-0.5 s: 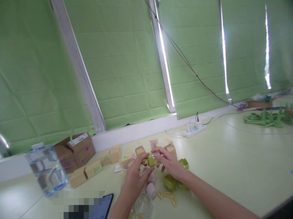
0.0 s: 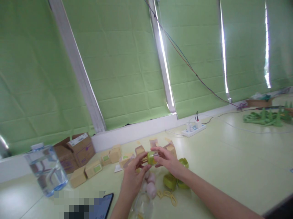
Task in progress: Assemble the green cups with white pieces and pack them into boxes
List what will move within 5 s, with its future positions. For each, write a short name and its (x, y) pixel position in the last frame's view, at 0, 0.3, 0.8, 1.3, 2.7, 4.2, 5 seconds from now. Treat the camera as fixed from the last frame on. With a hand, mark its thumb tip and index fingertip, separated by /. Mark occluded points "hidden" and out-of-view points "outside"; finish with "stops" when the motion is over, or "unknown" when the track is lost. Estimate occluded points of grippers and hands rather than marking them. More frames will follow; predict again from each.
green cap with yellow loop: (151, 158) (152, 160) (150, 157) (150, 157) (140, 157) (139, 153) (150, 158)
clear plastic cup: (156, 158) (158, 160) (154, 159) (154, 157) (160, 152) hidden hidden
white rounded piece: hidden hidden hidden hidden (146, 172) (152, 161) (160, 161)
left hand: (149, 165)/(148, 153) (148, 166)/(149, 156) (146, 162)/(147, 153) (149, 163)/(149, 153) (137, 158)/(139, 165) (138, 157)/(139, 161) (147, 163)/(147, 167)
right hand: (154, 157)/(151, 151) (153, 159)/(150, 153) (155, 154)/(150, 153) (153, 159)/(150, 154) (159, 152)/(155, 150) (151, 168)/(148, 159) (151, 164)/(156, 166)

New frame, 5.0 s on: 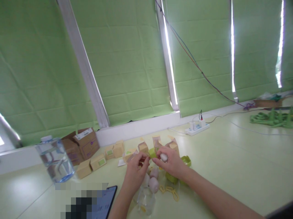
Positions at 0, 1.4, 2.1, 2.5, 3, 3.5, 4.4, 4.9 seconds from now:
white rounded piece: (163, 157) (158, 151) (154, 154) (155, 156) (156, 152) (155, 155) (155, 157) (156, 159)
left hand: (150, 158)/(150, 162) (149, 156)/(149, 150) (149, 155)/(149, 150) (150, 156)/(150, 151) (152, 157)/(150, 151) (151, 155)/(152, 149) (152, 158)/(153, 150) (151, 157)/(153, 151)
right hand: (154, 160)/(158, 161) (155, 156)/(159, 144) (155, 155)/(154, 149) (154, 159)/(154, 153) (154, 158)/(155, 149) (154, 159)/(151, 149) (155, 162)/(150, 151) (154, 163)/(149, 154)

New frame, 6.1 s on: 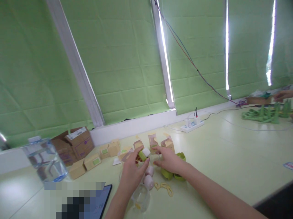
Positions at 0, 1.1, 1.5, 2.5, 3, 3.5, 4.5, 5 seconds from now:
green cap with yellow loop: (142, 156) (147, 157) (148, 157) (148, 155) (146, 151) (151, 151) (150, 153) (154, 157)
clear plastic cup: (157, 159) (154, 153) (154, 154) (154, 155) (152, 154) (152, 157) (150, 160) (154, 165)
white rounded piece: (146, 152) (151, 155) (152, 156) (153, 155) (151, 153) hidden hidden hidden
small tan box with green label: hidden hidden hidden hidden hidden (137, 152) (138, 152) (144, 158)
left hand: (147, 159)/(145, 148) (150, 163)/(148, 150) (151, 164)/(148, 150) (146, 160)/(144, 155) (146, 157)/(146, 147) (132, 153)/(134, 148) (137, 156)/(134, 152) (145, 165)/(150, 160)
right hand: (155, 163)/(152, 149) (151, 154)/(149, 146) (151, 154)/(149, 149) (150, 155)/(145, 152) (148, 154)/(149, 149) (151, 155)/(151, 146) (150, 161)/(149, 148) (153, 164)/(149, 153)

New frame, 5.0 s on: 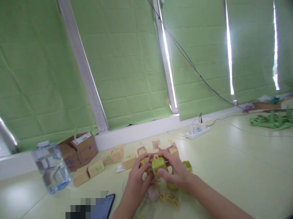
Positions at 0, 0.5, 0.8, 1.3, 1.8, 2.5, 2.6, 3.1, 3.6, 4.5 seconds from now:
green cap with yellow loop: (159, 165) (162, 159) (163, 159) (160, 157) (158, 154) (157, 154) (156, 155) (156, 155) hidden hidden
clear plastic cup: (160, 174) (163, 168) (164, 167) (161, 164) (158, 163) (157, 163) (157, 163) hidden hidden hidden
small tan box with green label: (149, 165) (155, 169) (155, 169) (154, 170) (154, 171) (156, 170) (155, 170) (158, 170) (154, 169) (156, 173)
left hand: (149, 173)/(155, 167) (153, 172)/(153, 154) (152, 172)/(151, 167) (152, 169)/(153, 157) (153, 172)/(152, 158) (155, 171)/(149, 157) (154, 171)/(149, 157) (155, 170)/(148, 156) (151, 166)/(145, 155) (145, 160)/(141, 149)
right hand: (158, 172)/(154, 160) (161, 164)/(159, 157) (164, 163)/(160, 157) (159, 161)/(158, 153) (158, 161)/(156, 148) (157, 162)/(156, 147) (156, 163)/(155, 148) (157, 160)/(155, 149) (157, 159)/(156, 150) (155, 166)/(149, 161)

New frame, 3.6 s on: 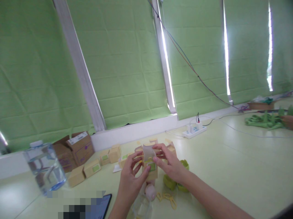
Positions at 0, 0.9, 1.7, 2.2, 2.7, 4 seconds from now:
small tan box with green label: (151, 168) (154, 173) (154, 171) (154, 174) (156, 174) (152, 174)
left hand: (148, 166)/(142, 154) (143, 160)/(139, 148) (146, 162)/(149, 159) (146, 163)/(150, 159) (147, 166)/(152, 161) (147, 166)/(150, 163)
right hand: (155, 159)/(153, 150) (152, 166)/(146, 161) (151, 167)/(151, 155) (152, 169)/(149, 160) (153, 166)/(150, 159) (153, 168)/(153, 163)

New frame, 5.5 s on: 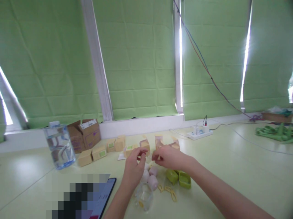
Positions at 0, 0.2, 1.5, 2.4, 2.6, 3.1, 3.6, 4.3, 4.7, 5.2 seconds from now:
green cap: (172, 177) (172, 177) (172, 177) (173, 177) (172, 177) (154, 152) (157, 154) (158, 156) (158, 153) (161, 156)
yellow loop: hidden hidden hidden (164, 151) (166, 148) (158, 151) (159, 152) (154, 154) (151, 153) (156, 156)
left hand: (144, 154)/(148, 152) (144, 154)/(147, 153) (145, 158)/(150, 154) (175, 183)/(178, 177) (172, 185)/(181, 176) (155, 152)/(154, 146) (155, 151)/(158, 147) (160, 156)/(161, 151) (158, 153)/(157, 150) (158, 152)/(157, 157)
right hand: (159, 161)/(154, 161) (157, 165)/(152, 167) (153, 159)/(153, 156) (164, 152)/(164, 152) (165, 150)/(163, 148) (162, 153)/(159, 149) (161, 154)/(159, 153) (158, 158)/(161, 164) (160, 154)/(157, 155) (163, 152)/(161, 155)

